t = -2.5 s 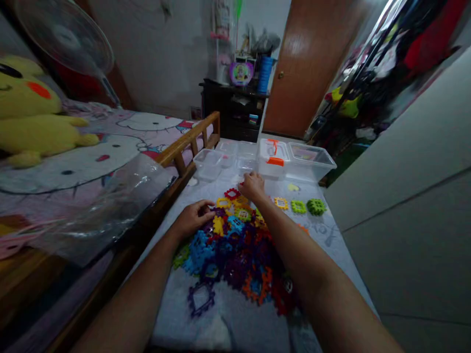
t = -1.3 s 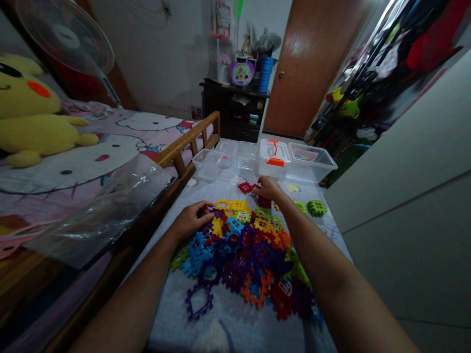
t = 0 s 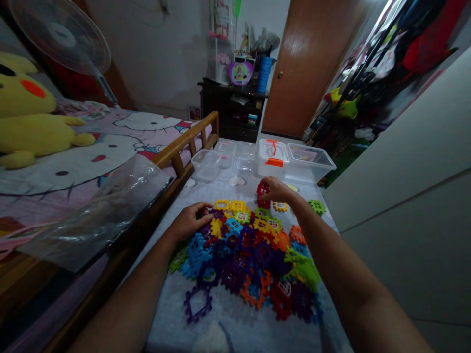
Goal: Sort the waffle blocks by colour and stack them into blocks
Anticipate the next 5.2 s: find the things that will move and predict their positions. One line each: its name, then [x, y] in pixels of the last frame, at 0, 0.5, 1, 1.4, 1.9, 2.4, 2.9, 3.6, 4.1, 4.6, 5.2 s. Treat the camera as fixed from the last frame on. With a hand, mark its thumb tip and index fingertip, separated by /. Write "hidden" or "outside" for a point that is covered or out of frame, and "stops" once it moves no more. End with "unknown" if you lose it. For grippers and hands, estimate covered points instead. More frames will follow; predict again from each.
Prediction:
green waffle block with white window: [263, 214] [263, 214] [263, 214] [263, 214] [263, 214] [263, 214] [263, 214] [269, 220] [272, 224] [272, 225] [282, 217]
right hand: [262, 197]/[261, 188] [262, 207]/[261, 197] [264, 207]/[262, 198] [266, 203]/[264, 196] [267, 224]/[262, 224] [288, 220]/[283, 214] [280, 224]/[278, 213] [269, 223]/[269, 225] [274, 229]/[275, 215] [288, 227]/[283, 215] [287, 219]/[291, 219]

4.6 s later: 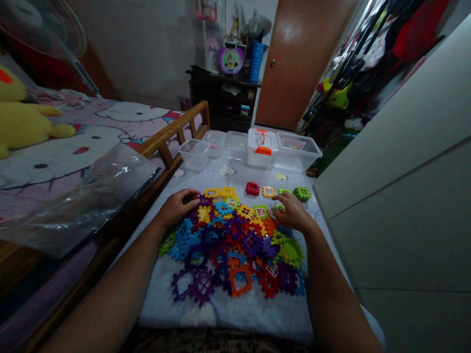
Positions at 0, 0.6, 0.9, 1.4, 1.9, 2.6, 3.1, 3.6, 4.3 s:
green waffle block with white window: [260, 211] [268, 203] [279, 210] [279, 208] [280, 209] [285, 196] stops
right hand: [275, 212]/[271, 201] [273, 204]/[277, 204] [284, 207]/[286, 205] [277, 217]/[278, 204] [279, 217]/[279, 205] [286, 205]/[284, 192] [289, 200]/[281, 188] [287, 201]/[281, 189] [282, 211]/[279, 209]

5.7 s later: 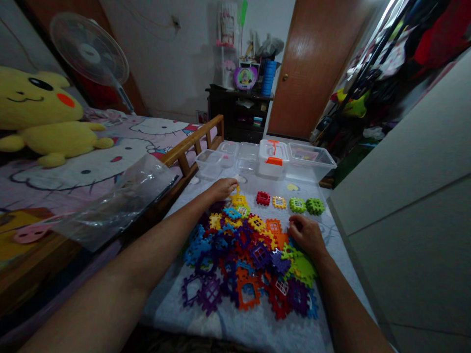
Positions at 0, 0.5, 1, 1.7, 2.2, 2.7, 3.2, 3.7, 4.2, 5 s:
yellow waffle block: [236, 192] [242, 202] [243, 201] [233, 191] [234, 194] [235, 191] [282, 199] stops
yellow waffle block: [238, 201] [243, 205] [244, 204] [233, 196] [234, 197] [236, 195] [283, 203] [285, 204] [284, 205] hidden
left hand: [235, 187]/[237, 191] [236, 207]/[242, 201] [238, 202]/[245, 201] [232, 185]/[238, 183] [230, 202]/[232, 193] [233, 198]/[233, 191] [280, 207]/[280, 194] [281, 211]/[279, 199] [278, 211]/[276, 201] [262, 219]/[270, 211]

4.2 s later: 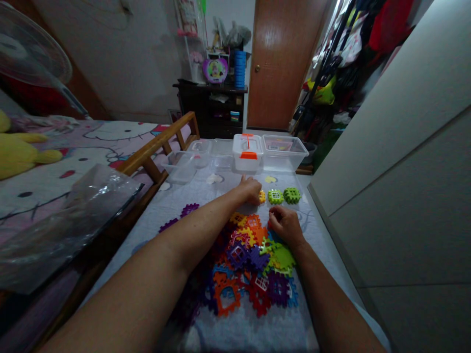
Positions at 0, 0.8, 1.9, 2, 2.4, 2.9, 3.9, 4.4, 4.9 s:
green waffle block with white window: hidden hidden [220, 211] [220, 211] [221, 207] [221, 206] [268, 188] [278, 193] [277, 194]
left hand: [257, 206]/[256, 195] [239, 217]/[247, 207] [214, 210]/[221, 204] [213, 207]/[220, 205] [219, 202]/[223, 200] [216, 211]/[218, 202] [264, 198]/[266, 183] [275, 201]/[275, 188] [276, 203]/[275, 187]
right hand: [271, 214]/[269, 216] [271, 214]/[269, 216] [271, 214]/[269, 216] [271, 215]/[269, 216] [271, 215]/[269, 216] [273, 214]/[270, 215] [284, 211]/[278, 212] stops

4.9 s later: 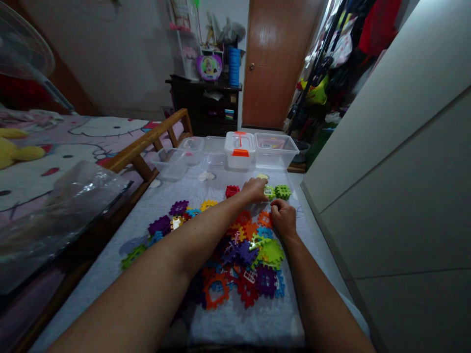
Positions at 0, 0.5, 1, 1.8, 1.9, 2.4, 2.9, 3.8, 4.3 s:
yellow waffle block: [232, 211] [232, 211] [235, 212] [213, 206] stops
left hand: [267, 200]/[267, 184] [229, 203]/[237, 201] [232, 220]/[237, 212] [206, 211]/[216, 202] [207, 207]/[214, 202] [210, 197]/[213, 193] [207, 213]/[216, 196] [207, 211]/[209, 197] [206, 215]/[206, 206]

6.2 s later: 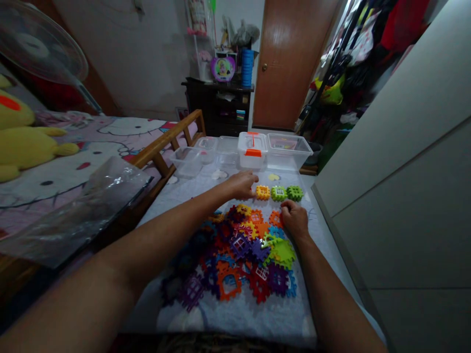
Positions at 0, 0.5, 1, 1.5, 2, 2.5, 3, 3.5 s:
yellow waffle block: [244, 210] [247, 209] [247, 207] [266, 189] [267, 191] [263, 190] stops
left hand: [254, 196]/[257, 184] [245, 216]/[247, 209] [246, 216]/[246, 205] [265, 195]/[262, 185] [266, 198]/[262, 189] [248, 197]/[249, 185] [179, 205]/[183, 203] [191, 202]/[194, 201]
right hand: [285, 208]/[280, 208] [285, 208]/[280, 208] [285, 208]/[280, 208] [285, 208]/[280, 208] [285, 208]/[279, 208] [285, 208]/[280, 208] [281, 210]/[277, 209] [275, 211]/[270, 210]

